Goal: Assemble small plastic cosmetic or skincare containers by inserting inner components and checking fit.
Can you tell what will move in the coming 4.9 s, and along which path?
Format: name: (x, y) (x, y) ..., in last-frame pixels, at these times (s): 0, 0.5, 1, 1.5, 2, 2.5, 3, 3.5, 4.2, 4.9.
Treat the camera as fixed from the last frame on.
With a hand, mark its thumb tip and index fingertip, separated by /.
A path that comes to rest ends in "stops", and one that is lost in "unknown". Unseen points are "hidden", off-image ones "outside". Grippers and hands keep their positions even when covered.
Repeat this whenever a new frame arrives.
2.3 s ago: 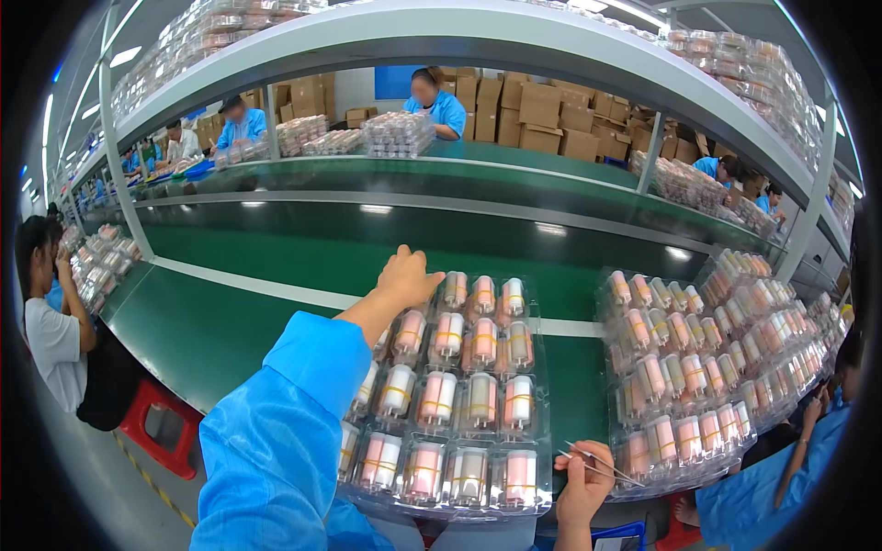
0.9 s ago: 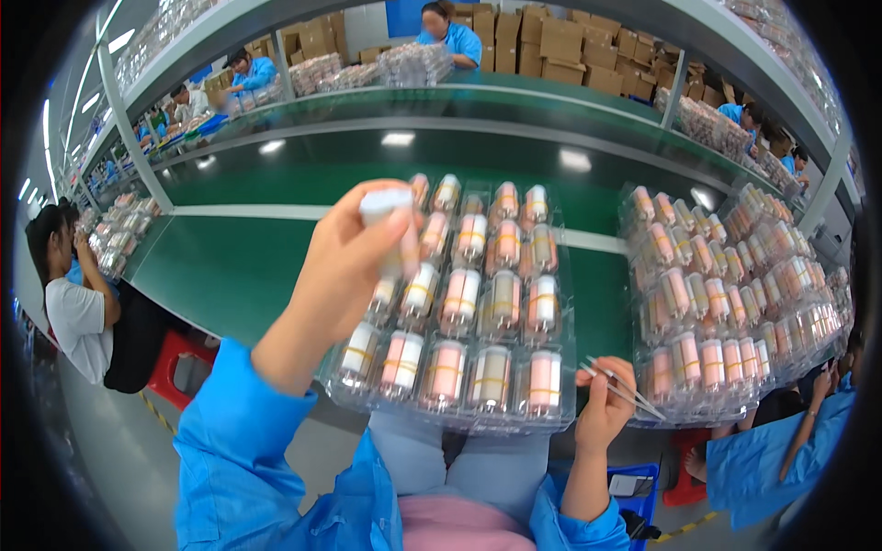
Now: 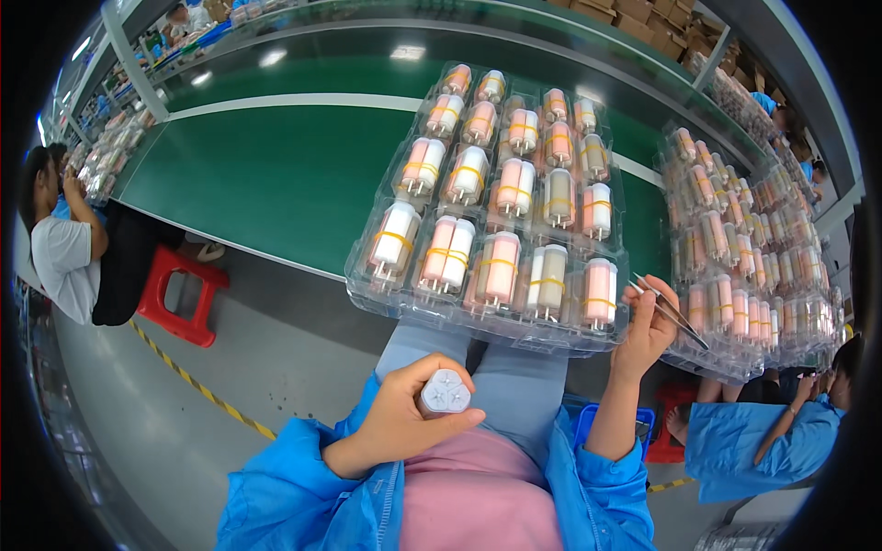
rubber-banded bundle of cosmetic tubes with pale cap: (444, 394) (473, 415) stops
metal tweezers: (670, 313) (595, 414) (551, 405) (548, 400) (549, 400) (554, 393) stops
left hand: (479, 417)/(468, 393) (499, 415)/(480, 403) (494, 409)/(486, 389) (493, 409)/(485, 388) (493, 406)/(484, 388) (491, 401)/(483, 382) (495, 410)/(488, 390) stops
right hand: (648, 293)/(649, 278) (549, 427)/(547, 403) (480, 419)/(485, 395) (476, 412)/(484, 396) (481, 407)/(485, 395) (479, 407)/(481, 393) (490, 404)/(494, 387) (491, 399)/(495, 384) stops

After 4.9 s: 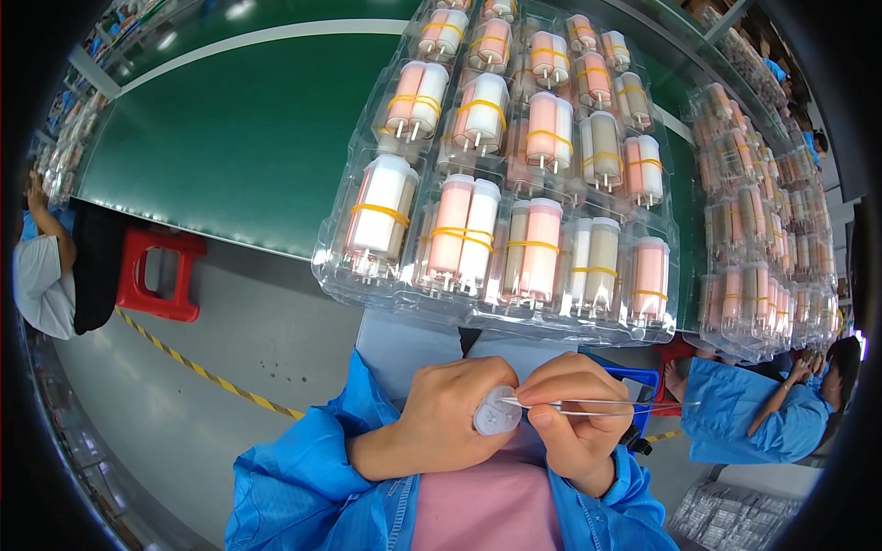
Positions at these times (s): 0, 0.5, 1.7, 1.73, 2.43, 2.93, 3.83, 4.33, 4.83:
rubber-banded bundle of cosmetic tubes with pale cap: (496, 412) (496, 410) (494, 408) (494, 408) (491, 406) (507, 389) (498, 402) stops
metal tweezers: (599, 406) (600, 404) (600, 418) (601, 418) (607, 395) (615, 396) (599, 421) (600, 415) (600, 427)
left hand: (515, 413)/(511, 391) (516, 409)/(509, 392) (511, 403)/(507, 386) (511, 402)/(507, 386) (514, 407)/(507, 390) (528, 412)/(523, 376) (522, 405)/(515, 386) stops
right hand: (520, 408)/(523, 392) (521, 407)/(527, 392) (512, 408)/(518, 396) (513, 408)/(519, 395) (537, 403)/(543, 380) (546, 404)/(552, 377) (513, 422)/(525, 407) (514, 419)/(525, 406) (507, 419)/(518, 407)

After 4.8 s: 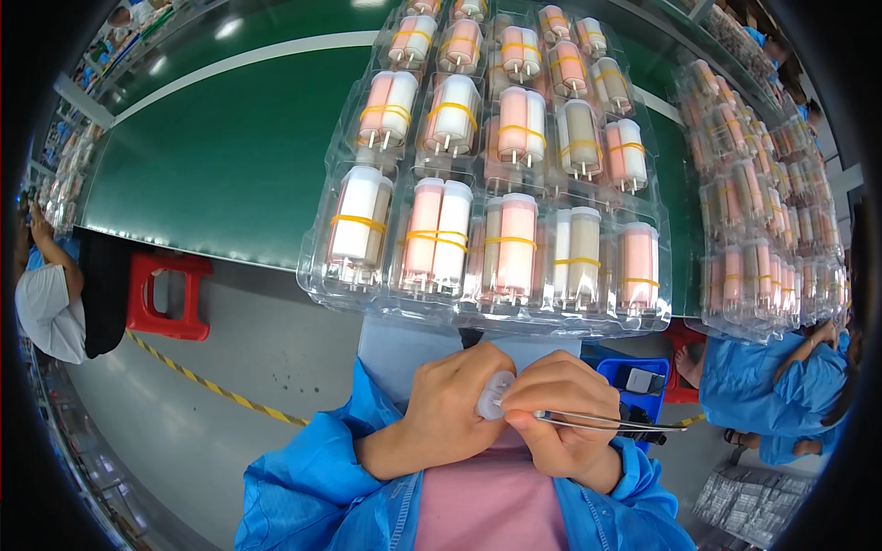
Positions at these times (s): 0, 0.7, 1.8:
metal tweezers: (595, 422) (603, 392) (603, 432)
right hand: (501, 417)/(510, 404) (519, 401)/(524, 389) (507, 420)/(518, 407)

